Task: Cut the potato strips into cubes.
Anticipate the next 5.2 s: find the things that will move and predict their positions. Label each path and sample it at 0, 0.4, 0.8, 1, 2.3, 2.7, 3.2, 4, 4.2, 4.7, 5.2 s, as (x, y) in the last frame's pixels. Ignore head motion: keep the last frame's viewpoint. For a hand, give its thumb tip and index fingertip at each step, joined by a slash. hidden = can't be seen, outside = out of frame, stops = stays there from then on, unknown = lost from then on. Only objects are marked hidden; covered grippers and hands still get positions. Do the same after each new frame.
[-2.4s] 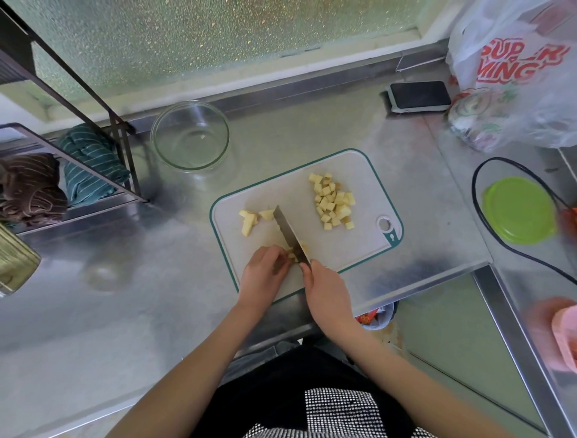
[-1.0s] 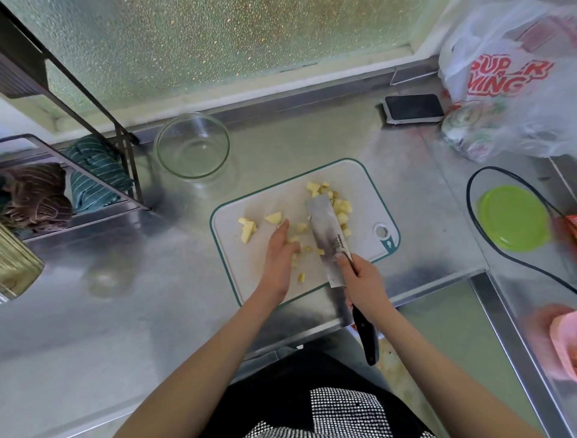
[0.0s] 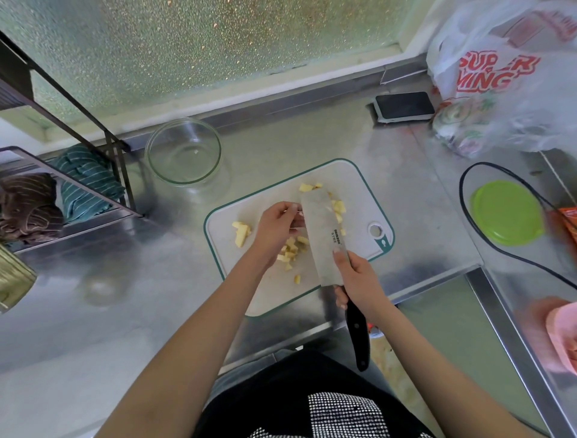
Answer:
cleaver with black handle: (326, 246) (304, 258) (278, 273) (281, 270) (306, 222) (308, 236) (314, 233) (304, 241) (306, 239) (302, 241) (312, 237)
potato strips: (241, 233) (241, 233) (241, 233) (241, 233) (244, 232) (272, 257) (274, 260) (270, 267) (270, 266) (281, 261) (280, 261)
left hand: (293, 207)/(305, 211) (264, 247)/(269, 235) (236, 267)/(237, 253) (241, 272)/(240, 266) (251, 234)/(240, 216) (277, 263)/(269, 256) (263, 242)/(264, 230) (254, 264)/(267, 252) (269, 277)/(276, 254) (277, 268)/(275, 251) (283, 269)/(280, 252)
right hand: (333, 250)/(331, 270) (317, 269)/(327, 287) (292, 282)/(302, 298) (294, 278)/(303, 293) (311, 230)/(315, 249) (315, 244)/(320, 262) (322, 241)/(327, 260) (313, 250)/(318, 268) (315, 247)/(321, 266) (311, 247)/(316, 267) (320, 242)/(328, 262)

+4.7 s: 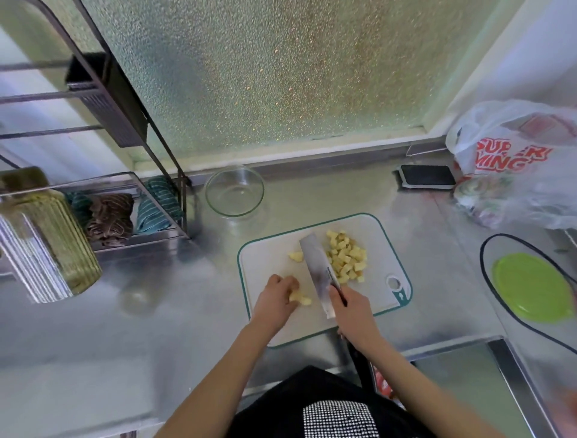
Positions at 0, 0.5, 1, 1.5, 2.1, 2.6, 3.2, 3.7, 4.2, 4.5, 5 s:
cleaver with black handle: (323, 279) (333, 277) (330, 268) (331, 266) (318, 278) (325, 273) (312, 276) (306, 277) (306, 276) (308, 283) (322, 272)
left hand: (296, 303)/(296, 287) (302, 305)/(301, 289) (280, 274)/(287, 259) (297, 267)/(300, 264) (302, 309)/(302, 283) (305, 296)/(299, 283) (301, 295)/(298, 283) (301, 297)/(298, 289) (304, 300)/(297, 292) (305, 299)/(298, 292) (307, 295)/(300, 281)
right hand: (330, 286)/(333, 305) (339, 283)/(345, 303) (335, 276)/(338, 293) (338, 274)/(341, 291) (322, 285)/(326, 305) (329, 280)/(333, 298) (316, 285)/(320, 302) (312, 289)/(317, 298) (310, 289)/(317, 298) (316, 296)/(323, 303) (328, 285)/(333, 303)

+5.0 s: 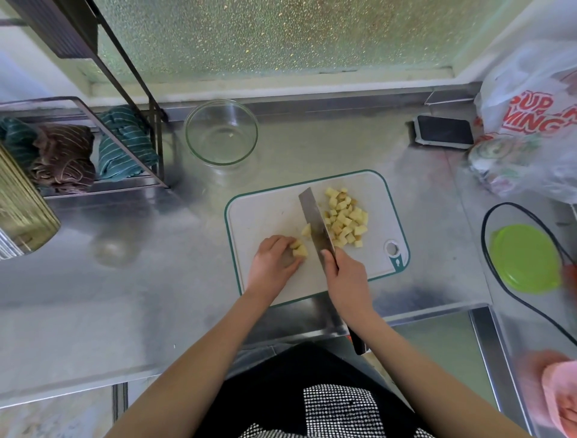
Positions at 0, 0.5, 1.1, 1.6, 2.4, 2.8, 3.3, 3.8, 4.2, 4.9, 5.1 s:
cleaver with black handle: (320, 237) (317, 235) (333, 233) (320, 237) (312, 234) (330, 222) (329, 231) (305, 236) (297, 242) (334, 236) (340, 235)
potato strips: (298, 249) (301, 246) (308, 240) (303, 244) (303, 249) (302, 248) (299, 248) (295, 247) (293, 250) (292, 249) (297, 252)
left hand: (301, 258)/(294, 243) (299, 226)/(302, 232) (310, 239)/(303, 232) (303, 238)/(300, 230) (301, 239)/(301, 235) (299, 233)/(300, 231) (305, 252)/(303, 230) (288, 257)/(284, 250) (287, 257)/(284, 252) (293, 252)/(285, 247) (295, 257)/(291, 250)
right hand: (326, 251)/(330, 270) (322, 250)/(324, 269) (337, 248)/(341, 267) (323, 250)/(327, 269) (319, 247)/(322, 259) (335, 235)/(336, 254) (333, 246)/(336, 265) (310, 249)/(316, 266) (305, 253)/(310, 266) (340, 247)/(344, 265) (344, 243)/(348, 265)

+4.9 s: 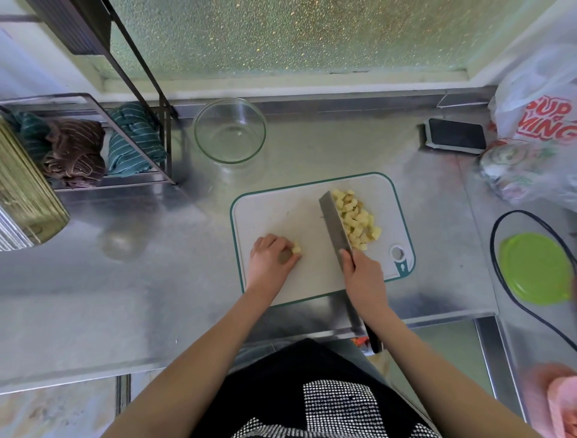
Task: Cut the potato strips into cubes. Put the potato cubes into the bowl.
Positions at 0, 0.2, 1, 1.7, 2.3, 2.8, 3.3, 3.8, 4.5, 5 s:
cleaver with black handle: (339, 238) (345, 238) (350, 239) (368, 234) (352, 228) (354, 225) (353, 234) (398, 218) (380, 240) (375, 252)
clear glass bowl: (230, 132) (230, 132) (230, 132) (230, 132) (230, 132) (237, 144) (263, 213) stops
pile of potato cubes: (358, 220) (358, 220) (374, 226) (345, 229) (345, 225) (345, 225) (345, 225) (345, 225) (357, 218) (349, 210)
left hand: (297, 253)/(289, 248) (298, 258)/(295, 251) (332, 212)/(349, 221) (318, 213)/(322, 208) (228, 152)/(235, 170) (221, 175)/(225, 182) (234, 231)/(235, 234) (319, 285)/(313, 257) (381, 236)/(359, 199) (376, 224)/(372, 207)
right hand: (344, 249)/(348, 268) (349, 246)/(352, 268) (356, 240)/(344, 257) (374, 245)/(377, 267) (357, 234)/(360, 257) (359, 232)/(364, 255) (358, 240)/(361, 261) (403, 223)/(402, 247) (385, 241)/(376, 257) (381, 243)/(369, 259)

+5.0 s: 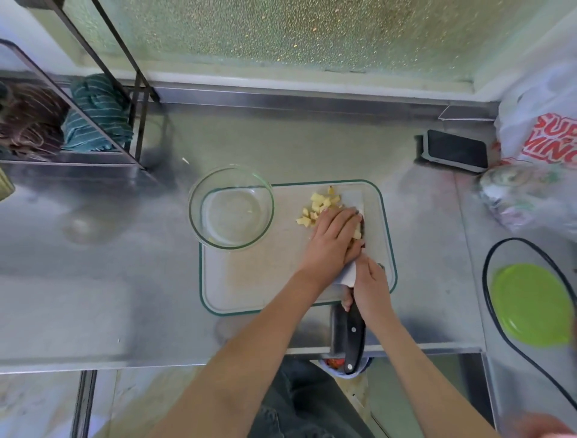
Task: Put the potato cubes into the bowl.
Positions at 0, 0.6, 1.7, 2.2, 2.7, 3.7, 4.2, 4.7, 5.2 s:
cleaver with black handle: (352, 266) (290, 227) (326, 193) (350, 182) (342, 216) (283, 204) (256, 207) (345, 182) (386, 214)
pile of potato cubes: (330, 217) (295, 195) (224, 217) (224, 217) (224, 217) (223, 212) (236, 210) (222, 216) (222, 216)
left hand: (355, 235)/(354, 216) (295, 191)/(291, 175) (272, 262)/(271, 234) (327, 279)/(304, 229) (332, 230)/(297, 208) (275, 188)/(266, 162) (224, 216)/(224, 199) (322, 289)/(313, 239) (323, 228)/(290, 192)
right hand: (359, 257)/(344, 273) (300, 215)/(285, 246) (341, 199)/(338, 225) (362, 188)/(373, 205) (352, 223)/(355, 241) (292, 204)/(284, 231) (271, 204)/(280, 235) (362, 178)/(363, 214) (400, 213)/(395, 243)

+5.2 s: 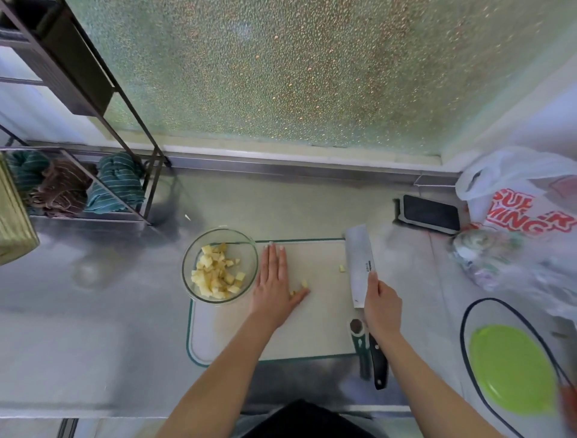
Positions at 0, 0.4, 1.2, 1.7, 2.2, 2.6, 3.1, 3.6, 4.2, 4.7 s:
cleaver with black handle: (362, 273) (334, 287) (315, 288) (265, 258) (247, 263) (279, 260) (281, 261) (284, 278) (290, 292) (288, 297)
clear glass bowl: (220, 265) (220, 265) (220, 265) (220, 265) (220, 265) (220, 265) (223, 265) (229, 265) (238, 266) (239, 256)
pile of potato cubes: (215, 272) (215, 272) (215, 272) (215, 272) (215, 272) (215, 272) (221, 272) (226, 272) (236, 272) (232, 263)
left hand: (306, 283)/(277, 248) (301, 284)/(294, 266) (324, 285)/(310, 258) (268, 259)/(256, 228) (225, 272)/(219, 248) (235, 289)/(227, 259) (185, 264)/(178, 277) (192, 269)/(190, 287) (204, 267)/(201, 286) (200, 255)/(194, 273)
right hand: (375, 272)/(370, 301) (344, 286)/(343, 312) (319, 295)/(310, 313) (268, 261)/(260, 288) (261, 257)/(252, 289) (292, 259)/(281, 286) (295, 261)/(283, 286) (295, 274)/(288, 303) (301, 259)/(306, 282) (271, 253)/(275, 271)

